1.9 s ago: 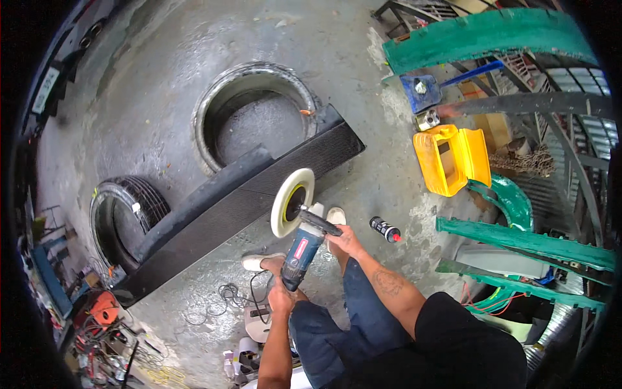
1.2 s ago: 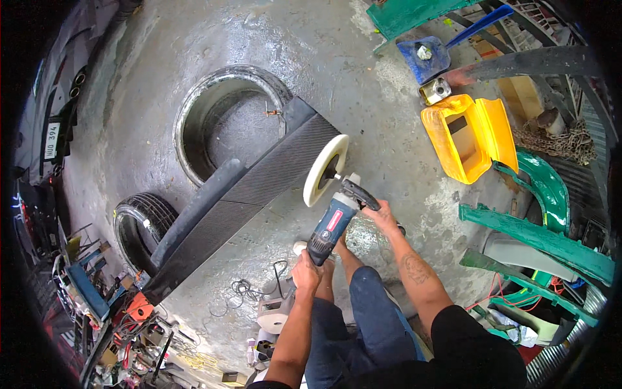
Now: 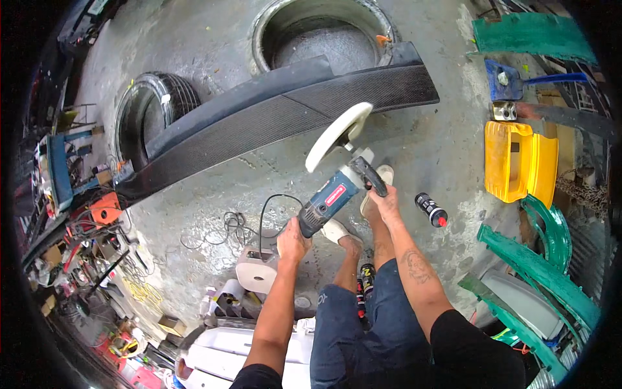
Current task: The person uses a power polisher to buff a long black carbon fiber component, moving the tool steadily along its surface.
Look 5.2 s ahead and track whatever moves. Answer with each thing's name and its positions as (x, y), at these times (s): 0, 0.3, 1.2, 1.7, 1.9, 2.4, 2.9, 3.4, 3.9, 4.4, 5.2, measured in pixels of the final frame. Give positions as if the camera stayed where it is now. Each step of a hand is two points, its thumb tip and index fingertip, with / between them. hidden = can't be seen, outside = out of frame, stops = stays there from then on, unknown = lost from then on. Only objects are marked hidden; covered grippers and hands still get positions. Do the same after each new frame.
blue power polisher with white pad: (342, 183) (312, 197) (334, 171) (387, 157) (412, 152) (340, 165) (427, 138) (449, 134) (463, 123) (469, 118) (472, 116)
left hand: (308, 235)/(297, 223) (292, 249)/(280, 240) (335, 242)/(324, 236) (379, 234)/(370, 227) (393, 222)/(381, 211) (334, 245)/(323, 238) (405, 208)/(387, 194) (467, 209)/(444, 208) (491, 186)/(475, 192) (503, 169)/(488, 177) (507, 161)/(494, 168)
right hand: (368, 192)/(370, 186) (337, 202)/(340, 195) (337, 164)/(346, 153) (400, 142)/(403, 140) (429, 134)/(430, 137) (357, 147)/(359, 146) (445, 129)/(448, 135) (468, 113)/(461, 116) (468, 81)/(472, 103) (478, 79)/(476, 91) (476, 80)/(475, 88)

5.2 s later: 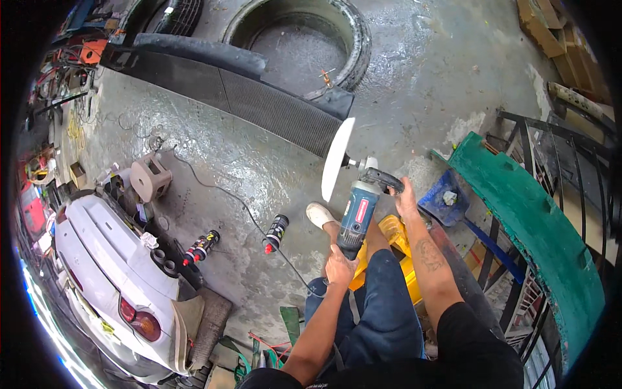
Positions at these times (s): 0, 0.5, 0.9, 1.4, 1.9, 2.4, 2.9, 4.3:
blue power polisher with white pad: (362, 197) (352, 214) (350, 218) (357, 196) (360, 193) (356, 202) (323, 226) (325, 197)
left hand: (357, 258)/(338, 251) (349, 270)/(329, 268) (349, 272)/(329, 272) (354, 254)/(337, 252) (355, 250)/(338, 245) (350, 260)/(333, 256) (318, 279)/(302, 274) (322, 264)/(312, 258)
right hand: (403, 174)/(395, 179) (391, 192)/(380, 198) (386, 199)/(378, 204) (397, 175)/(388, 178) (398, 169)/(389, 178) (388, 181)/(380, 188) (352, 217)/(353, 210) (320, 181)/(335, 179)

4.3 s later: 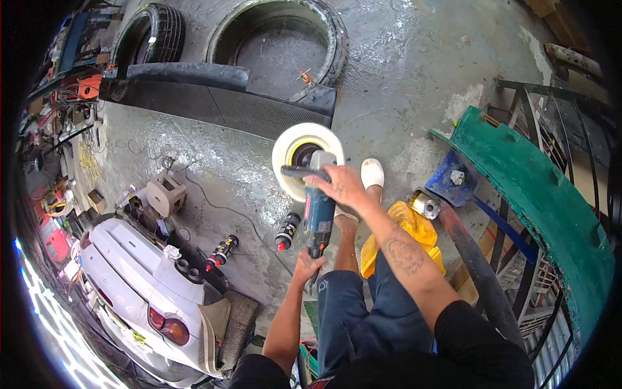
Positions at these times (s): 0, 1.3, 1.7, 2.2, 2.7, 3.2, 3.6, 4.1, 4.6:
blue power polisher with white pad: (319, 194) (297, 181) (273, 206) (308, 216) (293, 210) (308, 217) (328, 222) (347, 210) (356, 199)
left hand: (326, 258)/(317, 253) (298, 233)/(286, 225) (279, 250)/(268, 243) (309, 260)/(299, 253) (302, 254)/(292, 248) (315, 261)/(306, 255) (327, 264)/(318, 257) (343, 256)/(334, 250) (351, 247)/(342, 242)
right hand: (307, 181)/(325, 176) (292, 170)/(311, 171) (267, 200)/(281, 191) (303, 209)/(318, 204) (284, 202)/(301, 196) (298, 209)/(314, 205) (319, 210)/(335, 211) (340, 196)/(354, 196) (350, 180)/(367, 178)

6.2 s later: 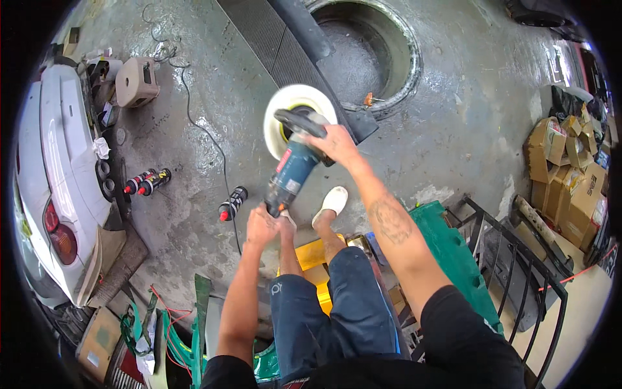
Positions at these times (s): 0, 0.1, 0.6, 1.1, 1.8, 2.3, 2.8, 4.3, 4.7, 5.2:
blue power polisher with white pad: (298, 156) (300, 143) (323, 182) (242, 145) (272, 200) (261, 177) (237, 144) (221, 115) (241, 143) (258, 180)
left hand: (283, 219)/(271, 216) (284, 206)/(272, 203) (288, 230)/(276, 221) (218, 199)/(212, 193) (239, 239)/(235, 228) (234, 223)/(228, 211) (221, 196)/(216, 185) (208, 166)/(204, 154) (220, 190)/(217, 178) (231, 218)/(227, 204)
right hand: (308, 143)/(318, 137) (307, 125)/(318, 117) (340, 168)/(348, 173) (247, 131)/(262, 131) (283, 191)/(294, 192) (267, 166)/(282, 169) (239, 126)/(256, 130) (218, 100)/(235, 99) (239, 133)/(255, 133) (264, 173)/(276, 174)

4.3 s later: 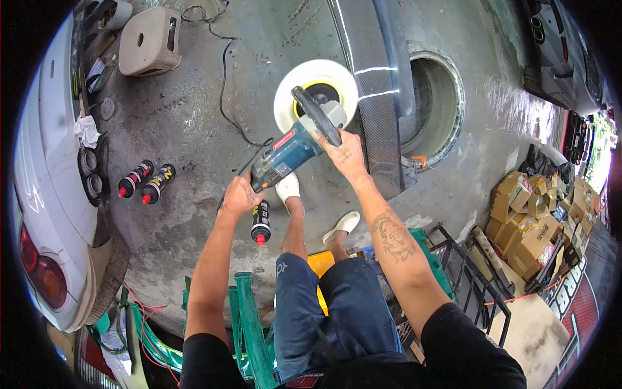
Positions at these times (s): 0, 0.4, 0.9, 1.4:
blue power polisher with white pad: (298, 144) (309, 178) (314, 215) (307, 167)
left hand: (262, 193)/(253, 175) (269, 219)/(261, 202) (274, 246)/(267, 229) (266, 209)/(258, 191)
right hand: (317, 137)/(329, 138) (326, 177)/(336, 177) (333, 216)/(339, 215) (327, 165)/(336, 165)

